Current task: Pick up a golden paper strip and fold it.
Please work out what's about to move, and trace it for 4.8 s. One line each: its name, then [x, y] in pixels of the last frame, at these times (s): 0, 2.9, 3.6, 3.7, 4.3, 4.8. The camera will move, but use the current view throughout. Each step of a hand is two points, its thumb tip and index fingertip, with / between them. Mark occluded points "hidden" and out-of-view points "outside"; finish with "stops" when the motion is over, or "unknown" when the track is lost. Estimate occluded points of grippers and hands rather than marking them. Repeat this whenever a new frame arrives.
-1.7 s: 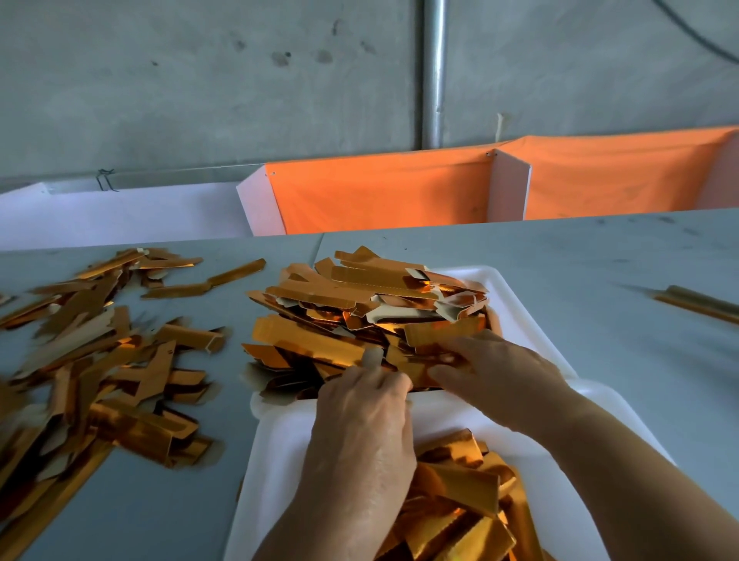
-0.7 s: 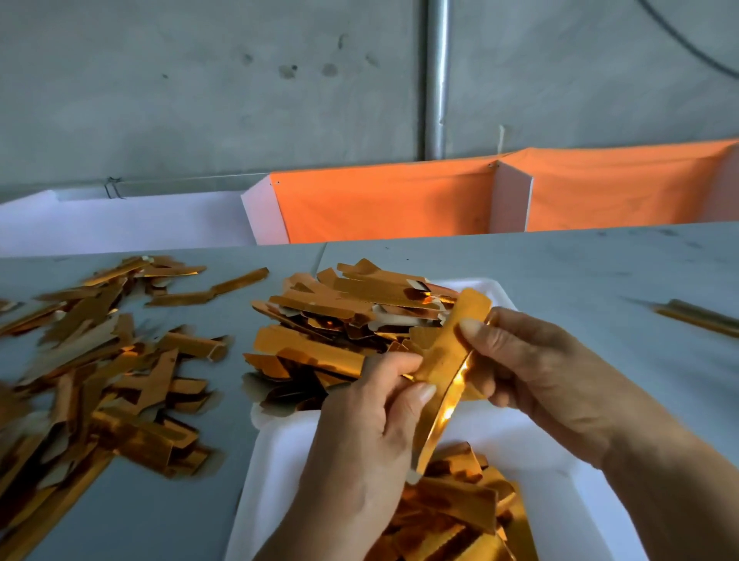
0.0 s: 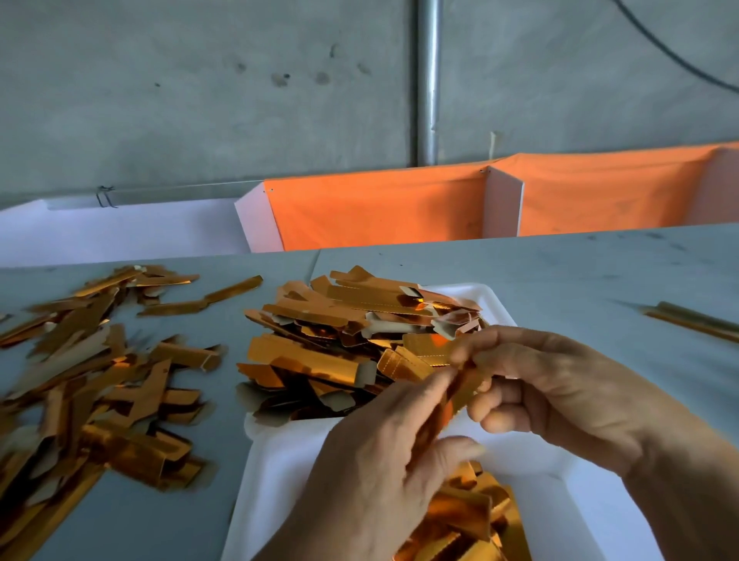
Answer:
golden paper strip: [445, 407] [455, 415] [425, 397] [423, 396] [452, 394] [430, 383]
left hand: [496, 440]/[473, 347] [468, 447]/[464, 411] [444, 427]/[442, 372] [443, 434]/[437, 375] [460, 427]/[462, 351] [438, 400]/[443, 337]
right hand: [468, 358]/[451, 362] [463, 424]/[451, 425] [463, 383]/[444, 379] [464, 379]/[446, 375] [468, 376]/[450, 371] [486, 352]/[459, 353]

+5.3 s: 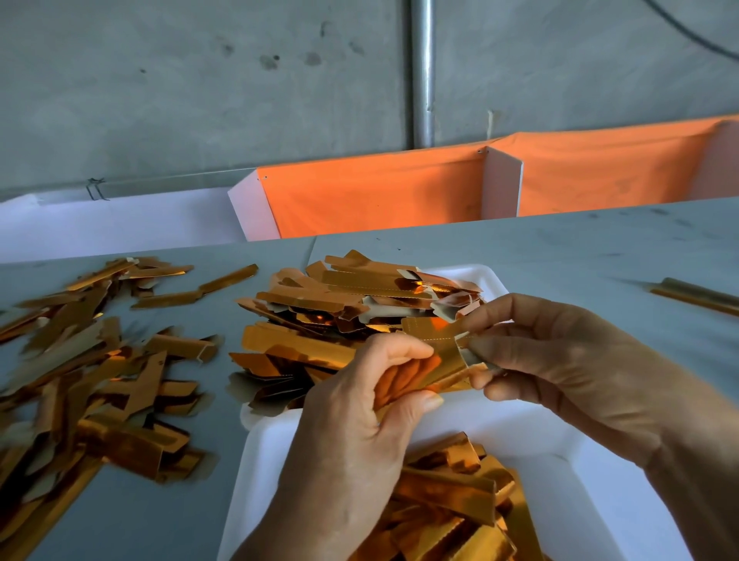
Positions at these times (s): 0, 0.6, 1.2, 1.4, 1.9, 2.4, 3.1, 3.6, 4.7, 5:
golden paper strip: [416, 375] [416, 376] [416, 373] [411, 374] [415, 376] [419, 377] [439, 375] [432, 374] [404, 375] [406, 370]
left hand: [443, 400]/[445, 354] [449, 399]/[455, 353] [453, 398]/[455, 347] [444, 398]/[444, 346] [453, 403]/[454, 334] [447, 392]/[460, 337] [425, 370]/[445, 326] [475, 393]/[464, 306] [462, 382]/[434, 340] [459, 385]/[440, 311]
right hand: [477, 355]/[461, 342] [481, 352]/[461, 343] [480, 351]/[462, 336] [471, 351]/[448, 345] [481, 323]/[462, 338] [460, 361]/[451, 345] [471, 372]/[451, 357] [474, 352]/[458, 341] [440, 370]/[440, 370] [456, 322]/[449, 331]

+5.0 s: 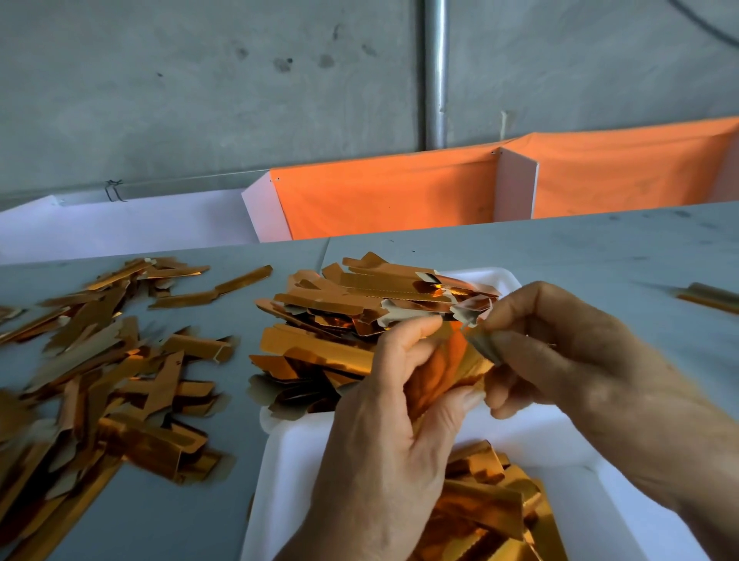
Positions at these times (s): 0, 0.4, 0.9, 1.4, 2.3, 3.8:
golden paper strip: [435, 377] [450, 386] [450, 391] [455, 398] [446, 396] hidden
left hand: [492, 394]/[471, 317] [508, 412]/[498, 331] [515, 422]/[488, 353] [524, 432]/[493, 359] [503, 428]/[487, 367] unknown
right hand: [487, 328]/[479, 338] [491, 337]/[486, 347] [503, 373]/[480, 357] [492, 371]/[503, 367] [525, 381]/[486, 353] unknown

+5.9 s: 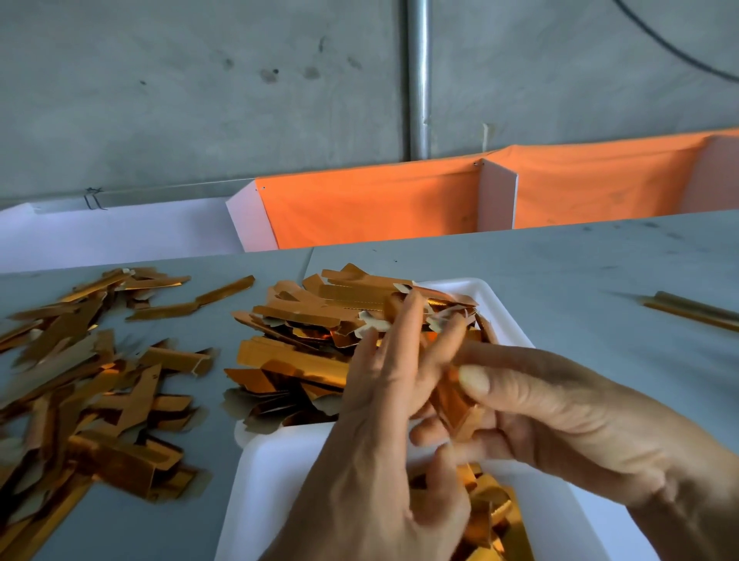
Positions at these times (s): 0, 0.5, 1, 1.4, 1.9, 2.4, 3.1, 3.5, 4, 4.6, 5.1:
golden paper strip: hidden [386, 377] [412, 411] [421, 402] [433, 406] [449, 394] [436, 379] [438, 407] [427, 411] [423, 429] [415, 416]

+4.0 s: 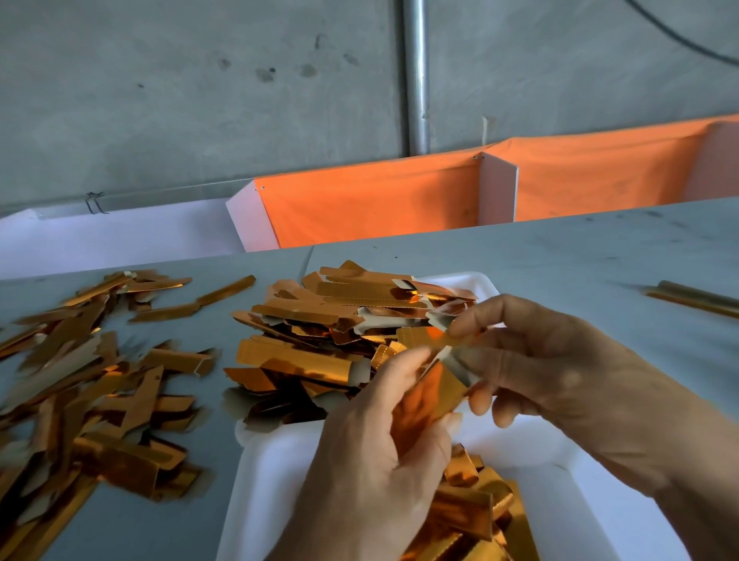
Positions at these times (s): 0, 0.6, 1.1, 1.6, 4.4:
golden paper strip: [424, 405] [419, 423] [410, 410] [414, 409] [445, 416]
left hand: [478, 417]/[466, 348] [473, 449]/[473, 376] [461, 428]/[469, 367] [481, 437]/[462, 365] [439, 396]/[446, 410]
right hand: [454, 358]/[448, 351] [484, 401]/[469, 384] [486, 396]/[461, 384] [466, 397]/[458, 385] [446, 405]/[457, 388]

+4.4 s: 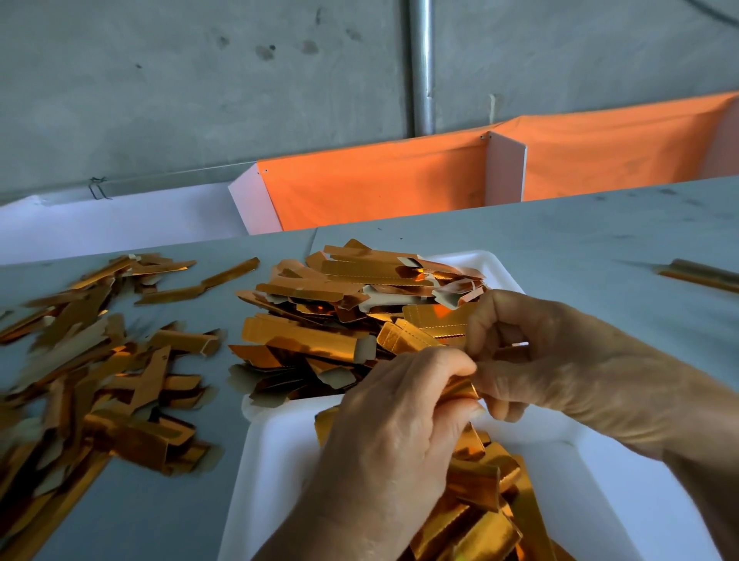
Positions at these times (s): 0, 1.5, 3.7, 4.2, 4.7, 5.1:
golden paper strip: [453, 391] [426, 377] [422, 387] [425, 389] [432, 396] [432, 392]
left hand: [447, 372]/[454, 386] [490, 383]/[468, 309] [498, 400]/[468, 342] [490, 411]/[459, 357] [496, 416]/[478, 345] [492, 399]/[469, 372]
right hand: [454, 379]/[467, 361] [449, 366]/[432, 368] [468, 366]/[450, 350] [461, 375]/[465, 364] [458, 391]/[467, 370] [471, 385]/[467, 358]

